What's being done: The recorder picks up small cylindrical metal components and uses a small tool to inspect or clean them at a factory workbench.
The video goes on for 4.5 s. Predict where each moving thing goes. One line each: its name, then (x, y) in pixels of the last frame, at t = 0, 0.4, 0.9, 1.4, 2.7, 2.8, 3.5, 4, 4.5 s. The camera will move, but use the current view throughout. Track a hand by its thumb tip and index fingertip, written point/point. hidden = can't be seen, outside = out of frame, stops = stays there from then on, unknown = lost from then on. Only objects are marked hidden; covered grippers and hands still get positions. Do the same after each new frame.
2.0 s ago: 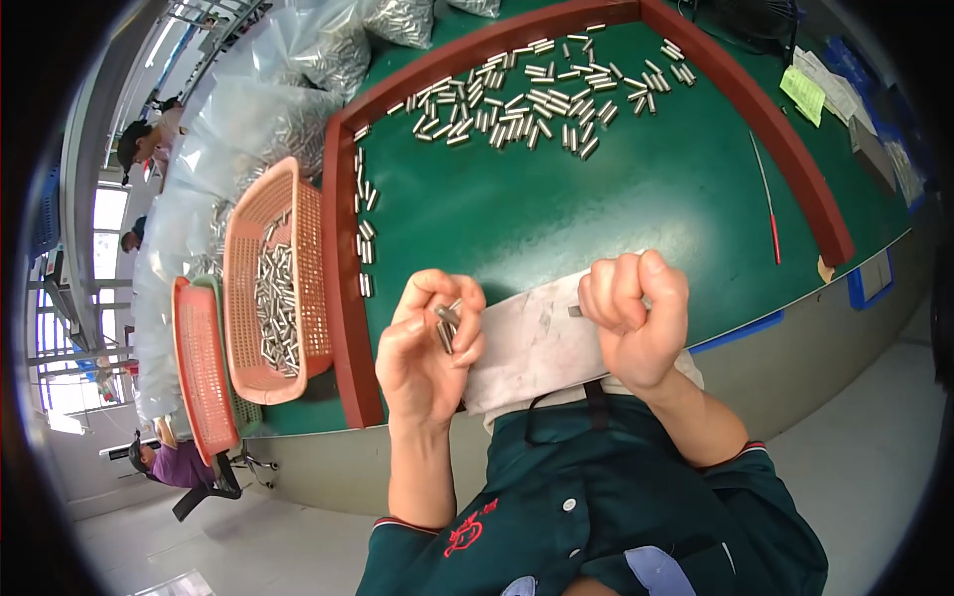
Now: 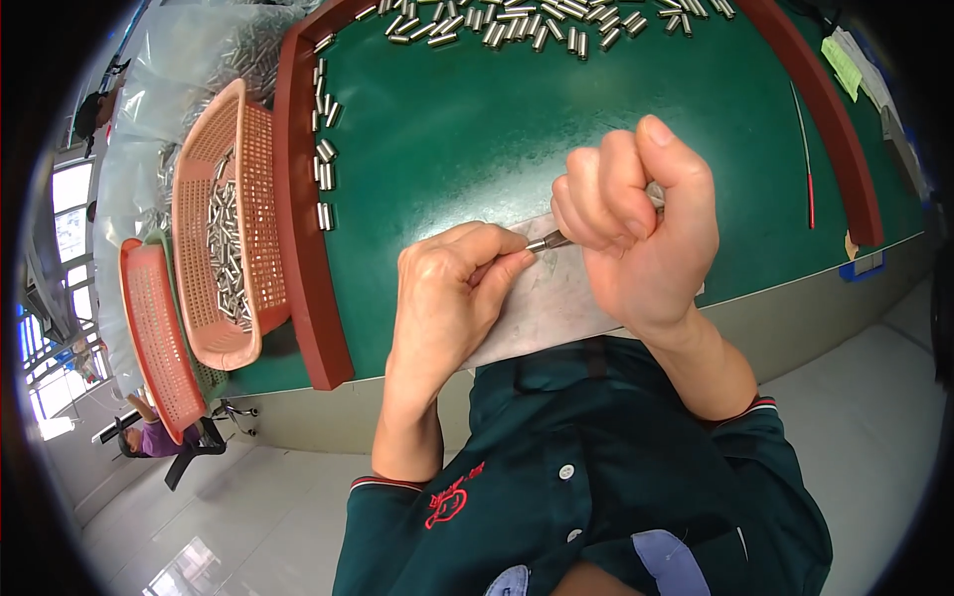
flat metal scraping tool: (599, 222) (596, 218) (597, 218) (656, 241) hidden hidden hidden (666, 248) (657, 248)
bunch of small metal cylinders: (689, 10) (689, 10) (689, 10) (689, 10) outside outside (667, 0) (615, 36) (564, 102)
left hand: (516, 259)/(509, 252) (518, 260)/(509, 257) (518, 264)/(509, 262) (512, 246)/(500, 241) (717, 13)/outside (714, 13)/outside (674, 6)/outside (618, 43)/(605, 24) (575, 103)/(562, 80)
right hand: (648, 118)/(651, 224) (643, 124)/(648, 222) (614, 159)/(606, 262) (698, 160)/(686, 246) (675, 218)/(648, 282) (673, 218)/(643, 275) (679, 216)/(653, 275) (701, 190)/(678, 268) (710, 185)/(688, 257)

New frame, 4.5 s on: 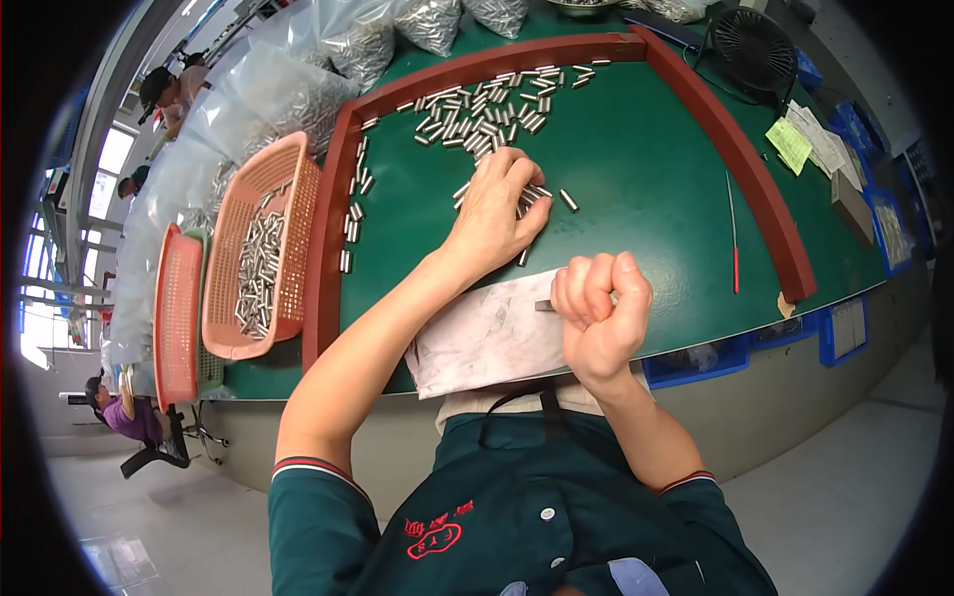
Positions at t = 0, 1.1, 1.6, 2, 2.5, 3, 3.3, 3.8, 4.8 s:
flat metal scraping tool: (574, 304) (576, 301) (576, 303) (552, 289) (519, 287) (518, 287) (519, 286) (499, 289) (520, 287)
bunch of small metal cylinders: (526, 201) (499, 231) stops
left hand: (540, 203)/(531, 184) (412, 245)/(414, 220) (442, 256)/(448, 228) (473, 336)/(475, 321) stops
right hand: (614, 255)/(601, 312) (626, 256)/(612, 315) (626, 257)/(613, 314) (604, 223)/(596, 298) (553, 218)/(554, 288) (552, 216)/(553, 287) (556, 217)/(553, 287) (532, 237)/(531, 316) (561, 219)/(555, 291)

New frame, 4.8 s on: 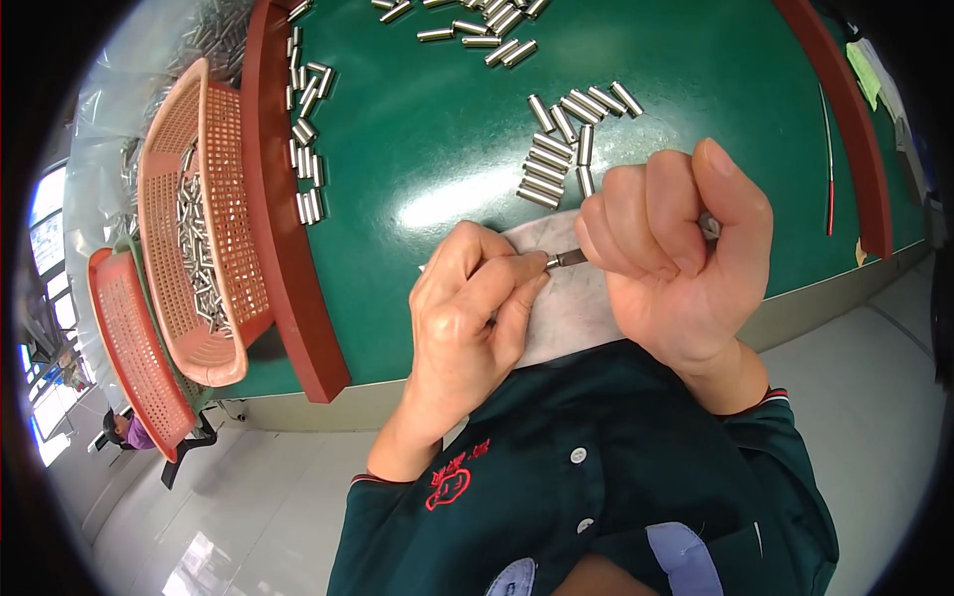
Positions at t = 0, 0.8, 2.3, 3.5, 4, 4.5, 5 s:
flat metal scraping tool: (635, 243) (658, 262) (678, 258) (646, 239) (635, 251) (646, 229) (643, 233)
small metal cylinder: (537, 197) (537, 197) (550, 257) stops
right hand: (710, 137)/(692, 253) (748, 183)/(706, 292) (753, 164)/(727, 272) (716, 137)/(692, 257) (706, 173)/(677, 292) (713, 129)/(694, 240) (712, 128)/(694, 244)

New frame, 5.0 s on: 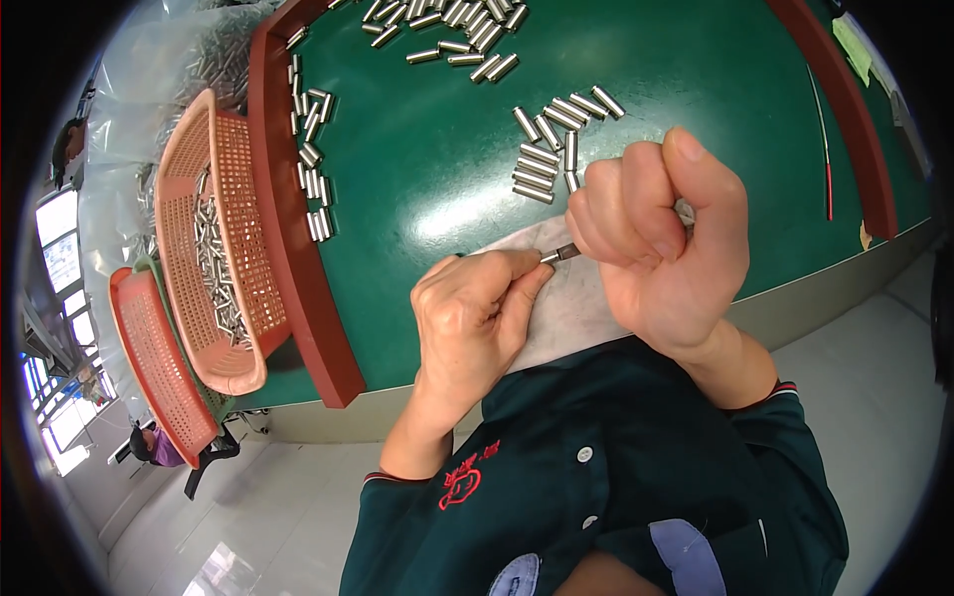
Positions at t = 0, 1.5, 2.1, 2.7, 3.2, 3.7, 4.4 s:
flat metal scraping tool: (623, 234) (728, 280) (683, 258) (621, 239) (619, 239) hidden hidden
small metal cylinder: (532, 192) (532, 192) (539, 271) (546, 263) (547, 264) (542, 267) (456, 290)
left hand: (537, 270)/(523, 273) (541, 212)/(476, 198) (531, 294)/(521, 256) (528, 277)/(520, 273) (530, 279)/(521, 278) (533, 278)/(519, 283) (441, 248)/(455, 245)
right hand: (683, 124)/(676, 241) (806, 204)/(776, 294) (760, 158)/(739, 267) (665, 122)/(672, 241) (662, 124)/(663, 247) (606, 193)/(621, 295) unknown

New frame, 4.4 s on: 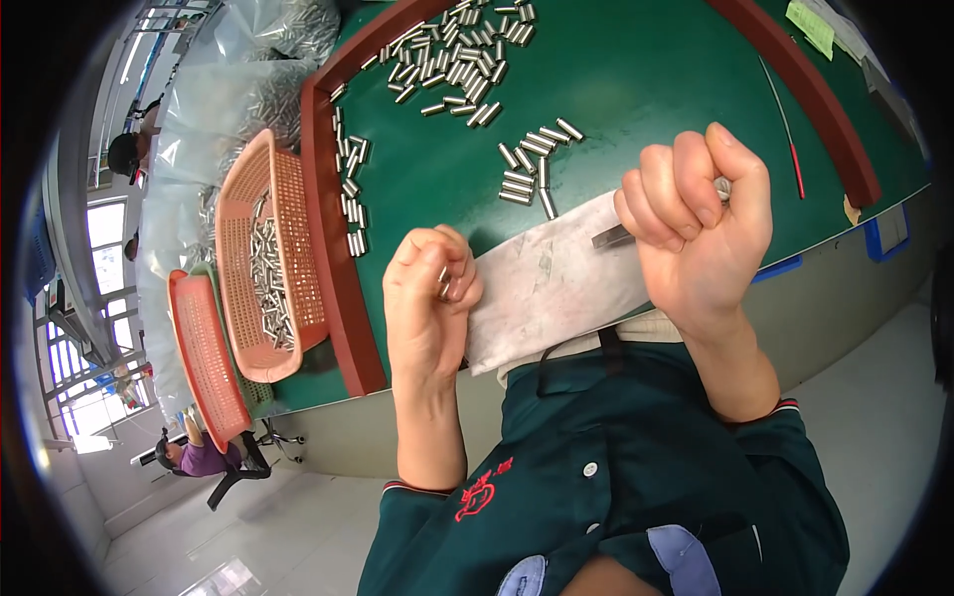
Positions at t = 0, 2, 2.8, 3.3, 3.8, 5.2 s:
flat metal scraping tool: hidden hidden (541, 241) (602, 231) hidden (585, 229)
small metal cylinder: (547, 204) (534, 272) (537, 278) (532, 272) hidden hidden
small metal cylinder: (514, 197) (514, 197) (514, 197) (514, 197) (514, 197) (535, 265)
left hand: (437, 251)/(448, 249) (523, 283)/(514, 281) (529, 295)/(517, 295) (526, 284)/(515, 284) (248, 300)/(231, 298) (529, 278)/(521, 269)

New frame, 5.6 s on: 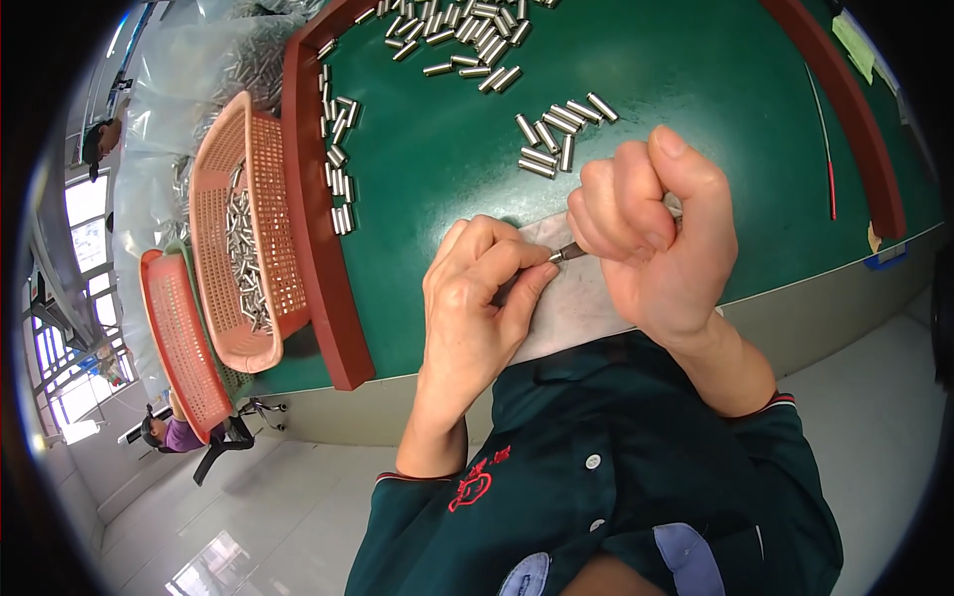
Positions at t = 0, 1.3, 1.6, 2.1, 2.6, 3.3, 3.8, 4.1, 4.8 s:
flat metal scraping tool: (619, 231) (648, 235) (700, 233) (691, 220) (677, 221) (623, 223) (594, 235) (624, 235) (686, 238)
small metal cylinder: (553, 259) (549, 256) (518, 255) hidden hidden hidden hidden hidden hidden
small metal cylinder: (537, 168) (537, 168) (537, 168) (542, 168) (544, 228) (552, 247) (551, 246) (548, 251) (455, 248)
left hand: (543, 269)/(537, 260) (545, 271)/(534, 260) (521, 267)/(508, 249) (513, 186)/(513, 176) (524, 239)/(509, 227) (533, 255)/(520, 251) (539, 262)/(523, 260) (541, 263)/(524, 265) (453, 253)/(462, 243)
right hand: (661, 129)/(666, 232) (699, 136)/(692, 244) (769, 158)/(743, 249) (749, 149)/(732, 235) (740, 142)/(722, 235) (670, 126)/(671, 231) (656, 149)/(642, 263) (607, 153)/(612, 263) (759, 165)/(735, 259)

